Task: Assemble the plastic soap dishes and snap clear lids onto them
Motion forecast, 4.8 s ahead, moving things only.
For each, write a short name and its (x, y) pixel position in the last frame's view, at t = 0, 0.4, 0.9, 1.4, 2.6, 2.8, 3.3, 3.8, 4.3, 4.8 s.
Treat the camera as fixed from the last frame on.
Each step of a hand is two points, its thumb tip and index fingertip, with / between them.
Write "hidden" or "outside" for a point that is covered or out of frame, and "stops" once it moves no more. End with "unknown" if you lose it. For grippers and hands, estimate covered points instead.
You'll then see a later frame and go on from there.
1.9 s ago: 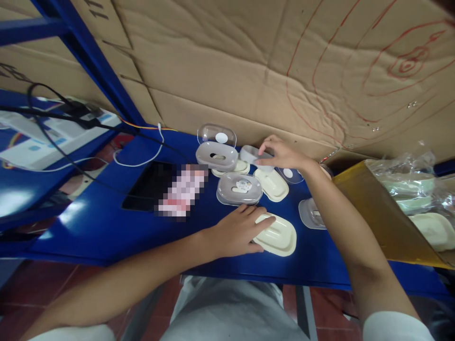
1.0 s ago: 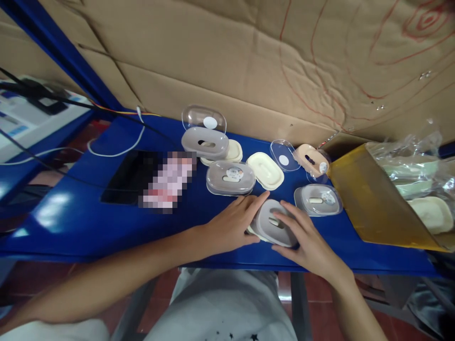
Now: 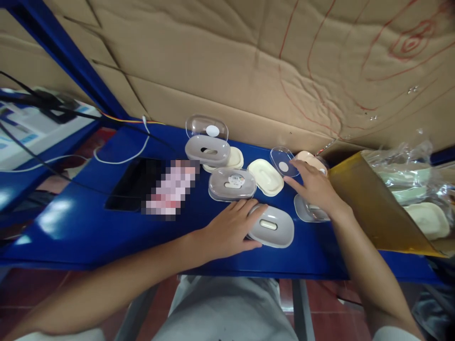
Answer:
grey slotted soap dish tray: (271, 226) (271, 226) (271, 227) (271, 228) (270, 228) (269, 229) (269, 177) stops
clear lid with sticker: (284, 162) (283, 162) (280, 167) (281, 181) (271, 224) (270, 225) (269, 173) (273, 174) stops
grey slotted soap dish tray: (208, 151) (208, 151) (208, 151) (208, 151) (208, 151) (208, 151) (208, 151) (217, 153) (214, 149) (216, 130)
left hand: (260, 243)/(269, 209) (260, 244)/(268, 210) (260, 246)/(268, 210) (261, 247)/(269, 209) (260, 245)/(272, 204) (261, 244)/(275, 206) (261, 216)/(269, 201) (206, 157)/(233, 143) (210, 155)/(221, 133) (221, 152)/(211, 109)
right hand: (286, 177)/(288, 163) (279, 172)/(288, 152) (283, 176)/(278, 147) (279, 192)/(273, 175) (268, 246)/(264, 223) (267, 244)/(264, 221) (271, 186)/(267, 170) (277, 196)/(273, 177) (255, 169)/(244, 154) (239, 166)/(228, 142)

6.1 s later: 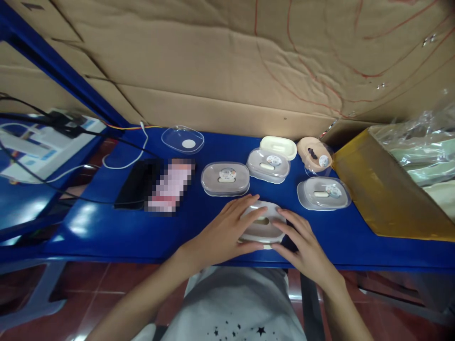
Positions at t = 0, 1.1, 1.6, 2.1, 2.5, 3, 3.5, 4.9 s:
grey slotted soap dish tray: (262, 222) (256, 216) (254, 218) (254, 218) (237, 220) (236, 222) (250, 224) (251, 228)
clear lid with sticker: (183, 139) (180, 139) (204, 120) (254, 212) (246, 209) (239, 216) (249, 219) (252, 224)
left hand: (261, 248)/(269, 211) (205, 152)/(197, 130) (210, 133)/(202, 139) (242, 210)/(241, 219) (225, 227)/(229, 211) (230, 238)/(221, 203) (236, 241)/(238, 210) (238, 244)/(237, 215)
right hand: (275, 245)/(271, 222) (274, 236)/(264, 223) (276, 235)/(283, 214) (269, 239)/(269, 218) (268, 232)/(261, 217) (253, 241)/(249, 223) (265, 246)/(255, 235) (260, 249)/(249, 230)

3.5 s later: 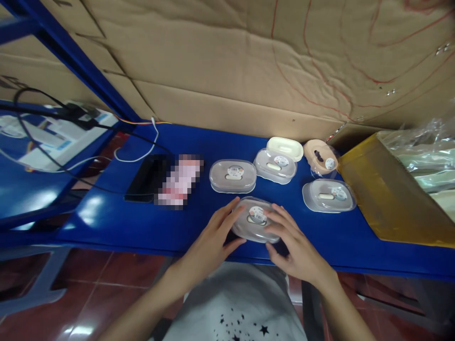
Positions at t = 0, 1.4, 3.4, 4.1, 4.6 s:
grey slotted soap dish tray: (256, 222) (257, 225) (230, 172) stops
clear lid with sticker: (256, 217) (258, 222) (230, 167) stops
cream soap dish base: (285, 149) (285, 149) (285, 149) (282, 146) (264, 171)
left hand: (242, 237)/(246, 207) (243, 241)/(245, 212) (254, 192)/(260, 184) (254, 200)/(258, 197) (263, 211)/(261, 175)
right hand: (271, 243)/(262, 233) (264, 247)/(256, 227) (318, 156)/(320, 147) (295, 158)/(291, 156) (286, 190)/(283, 187)

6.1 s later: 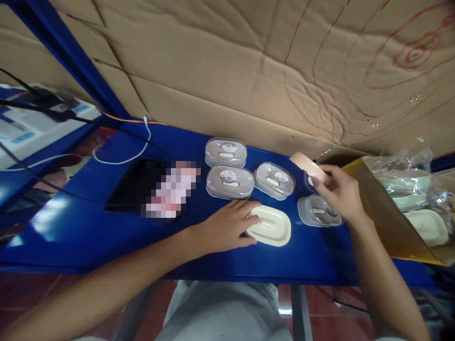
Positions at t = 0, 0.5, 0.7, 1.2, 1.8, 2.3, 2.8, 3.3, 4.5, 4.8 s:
cream soap dish base: (269, 225) (257, 226) (250, 227) hidden hidden hidden hidden hidden hidden hidden
peach slotted soap dish tray: (309, 168) (277, 215) (269, 220) (266, 220) (267, 221) (268, 227) (266, 226) (270, 229) (270, 191) (273, 182)
clear lid with sticker: (314, 182) (314, 182) (314, 182) (314, 182) (310, 169) (279, 219) (268, 222) (272, 225) (272, 187) (274, 178)
left hand: (252, 239)/(253, 226) (250, 238)/(265, 197) (252, 235)/(268, 195) (252, 233)/(263, 209) (255, 233)/(267, 208) (254, 239)/(272, 202) (257, 241)/(272, 207) (257, 240)/(276, 209) (242, 193)/(244, 178) (239, 195)/(244, 177)
right hand: (311, 180)/(315, 171) (282, 238)/(279, 223) (276, 241)/(267, 227) (286, 230)/(279, 213) (322, 174)/(319, 170) (305, 213)/(297, 207) (269, 245)/(269, 223) (272, 246)/(276, 227) (274, 204)/(275, 184) (293, 208)/(297, 183)

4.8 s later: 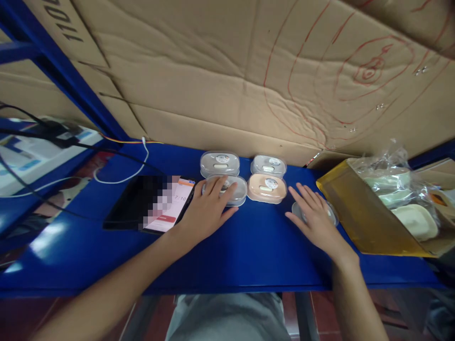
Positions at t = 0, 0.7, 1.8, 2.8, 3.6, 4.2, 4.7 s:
peach slotted soap dish tray: (267, 189) (267, 189) (267, 189) (262, 204) (262, 231) (264, 214) (265, 209)
clear lid with sticker: (268, 185) (268, 185) (268, 185) (264, 199) (275, 194) stops
clear lid with sticker: (316, 211) (301, 210) (303, 183) stops
grey slotted soap dish tray: (316, 215) (285, 244) (305, 208) (319, 209) stops
cream soap dish base: hidden (286, 261) (276, 245) (326, 239) stops
left hand: (234, 204)/(238, 186) (259, 267)/(274, 250) (258, 249)/(266, 238) (250, 221)/(259, 210) (256, 248)/(261, 233) (255, 270)/(249, 269) (261, 271)/(255, 269)
right hand: (288, 212)/(289, 188) (303, 222)/(298, 205) (306, 232)/(302, 214) (265, 213)/(260, 197) (262, 232)/(260, 225) (268, 230)/(264, 218) (270, 224)/(269, 224)

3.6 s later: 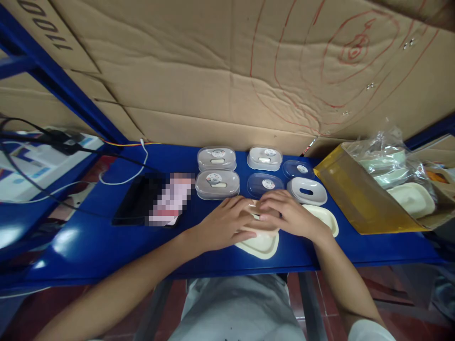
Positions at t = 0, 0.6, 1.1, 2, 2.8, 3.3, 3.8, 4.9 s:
grey slotted soap dish tray: (264, 160) (264, 160) (264, 160) (264, 160) (264, 160) (264, 160) (264, 160) (255, 162)
clear lid with sticker: (265, 156) (265, 156) (265, 156) (265, 156) (265, 156) (265, 156) (265, 156) (256, 159)
cream soap dish base: hidden hidden hidden hidden (224, 238) (241, 226) (235, 231) (237, 231)
grey slotted soap dish tray: (217, 186) (217, 186) (217, 186) (222, 195) (230, 218) (245, 191) (240, 194) (233, 202)
clear lid with sticker: (217, 181) (217, 181) (217, 181) (221, 190) (226, 184) (222, 182) stops
cream soap dish base: (259, 242) (261, 237) (262, 237) (270, 206) (276, 208) stops
peach slotted soap dish tray: (259, 218) (261, 202) (261, 198) (273, 179) (273, 179) (273, 179) (265, 179) (273, 187)
left hand: (255, 235)/(260, 221) (256, 255)/(250, 254) (262, 256)/(255, 254) (224, 202)/(227, 183) (228, 188)/(233, 179) (252, 234)/(243, 230) (249, 218)/(241, 218) (243, 248)/(252, 223)
right hand: (260, 219)/(258, 214) (267, 218)/(262, 207) (267, 212)/(267, 211) (251, 218)/(242, 208) (235, 237)/(238, 231) (250, 208)/(249, 202) (263, 174)/(253, 167) (255, 172)/(255, 150)

